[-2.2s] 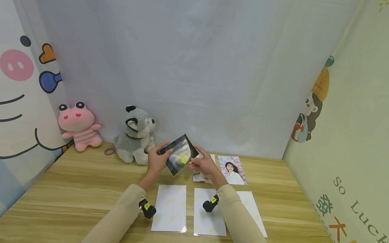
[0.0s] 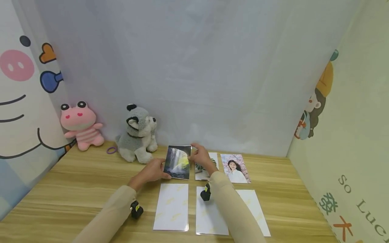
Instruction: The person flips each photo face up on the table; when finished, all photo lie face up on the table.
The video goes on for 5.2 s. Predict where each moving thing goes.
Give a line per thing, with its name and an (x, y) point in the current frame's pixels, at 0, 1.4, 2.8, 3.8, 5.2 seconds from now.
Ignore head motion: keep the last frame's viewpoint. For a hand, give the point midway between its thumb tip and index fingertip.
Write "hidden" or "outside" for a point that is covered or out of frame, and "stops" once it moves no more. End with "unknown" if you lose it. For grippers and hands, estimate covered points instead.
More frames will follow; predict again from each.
left hand: (168, 165) (168, 168) (167, 168) (186, 164) (240, 217)
right hand: (188, 149) (187, 151) (187, 150) (219, 149) (248, 185)

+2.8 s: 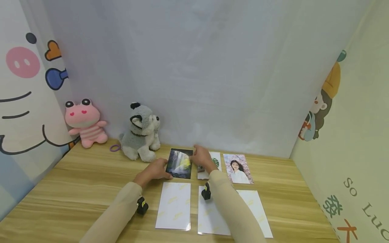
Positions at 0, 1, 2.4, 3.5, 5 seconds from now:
parrot photo: (252, 212) (252, 212) (252, 212) (254, 211) (252, 193)
left hand: (169, 167) (189, 164) (242, 218) (242, 219) (254, 199)
right hand: (190, 149) (222, 149) (251, 186) (251, 185) (254, 173)

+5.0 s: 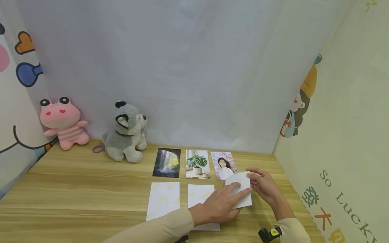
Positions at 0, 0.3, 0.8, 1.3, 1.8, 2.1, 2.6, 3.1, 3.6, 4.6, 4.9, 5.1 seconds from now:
parrot photo: (239, 189) (241, 185) (237, 182) (234, 183) (231, 177) (229, 174) (226, 172) (226, 172) (226, 178) (229, 183) (231, 184) (233, 186)
left hand: (241, 194) (238, 186) (231, 180) (228, 178) (223, 168) (218, 163) (213, 162) (214, 162) (212, 161) (212, 173) (214, 177) (216, 180)

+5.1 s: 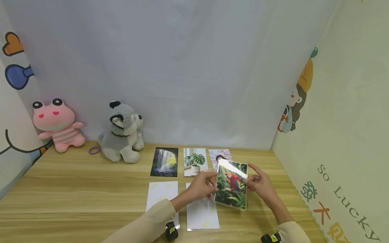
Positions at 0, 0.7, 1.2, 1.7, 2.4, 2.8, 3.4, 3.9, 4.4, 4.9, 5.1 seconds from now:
parrot photo: (232, 184) (238, 194) (238, 200) (238, 201) (237, 201) (237, 201) (235, 206) stops
left hand: (215, 178) (220, 190) (221, 197) (222, 199) (221, 199) (222, 197) (205, 196) (197, 210) (193, 213) stops
right hand: (241, 168) (244, 175) (241, 182) (239, 184) (238, 185) (239, 182) (226, 177) (212, 180) (205, 180) (207, 173) (205, 178)

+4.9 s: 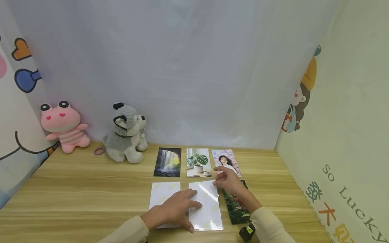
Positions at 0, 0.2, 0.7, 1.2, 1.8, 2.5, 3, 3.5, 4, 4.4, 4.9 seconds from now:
aurora photo: (205, 205) (205, 204) (205, 203) (209, 193) (210, 190) (212, 182) (209, 182) (204, 175) (201, 172) stops
left hand: (195, 213) (195, 213) (196, 212) (209, 203) (211, 194) (205, 183) (202, 181) (196, 170) (189, 163) stops
right hand: (210, 174) (208, 178) (207, 178) (214, 170) (214, 168) (214, 163) (214, 162) (214, 165) (212, 167) stops

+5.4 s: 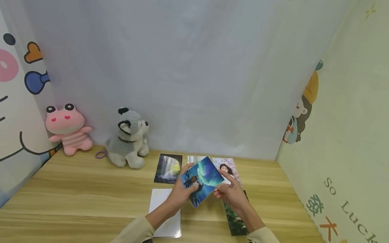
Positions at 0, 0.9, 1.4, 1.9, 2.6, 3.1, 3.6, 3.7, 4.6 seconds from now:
aurora photo: (202, 181) (203, 191) (203, 191) (203, 189) (203, 191) (204, 198) (204, 205) (204, 207) (203, 212)
left hand: (193, 170) (193, 173) (193, 175) (192, 175) (191, 178) (192, 186) (192, 194) (192, 195) (192, 202)
right hand: (214, 175) (216, 174) (217, 174) (217, 180) (217, 182) (216, 185) (214, 192) (214, 193) (211, 199)

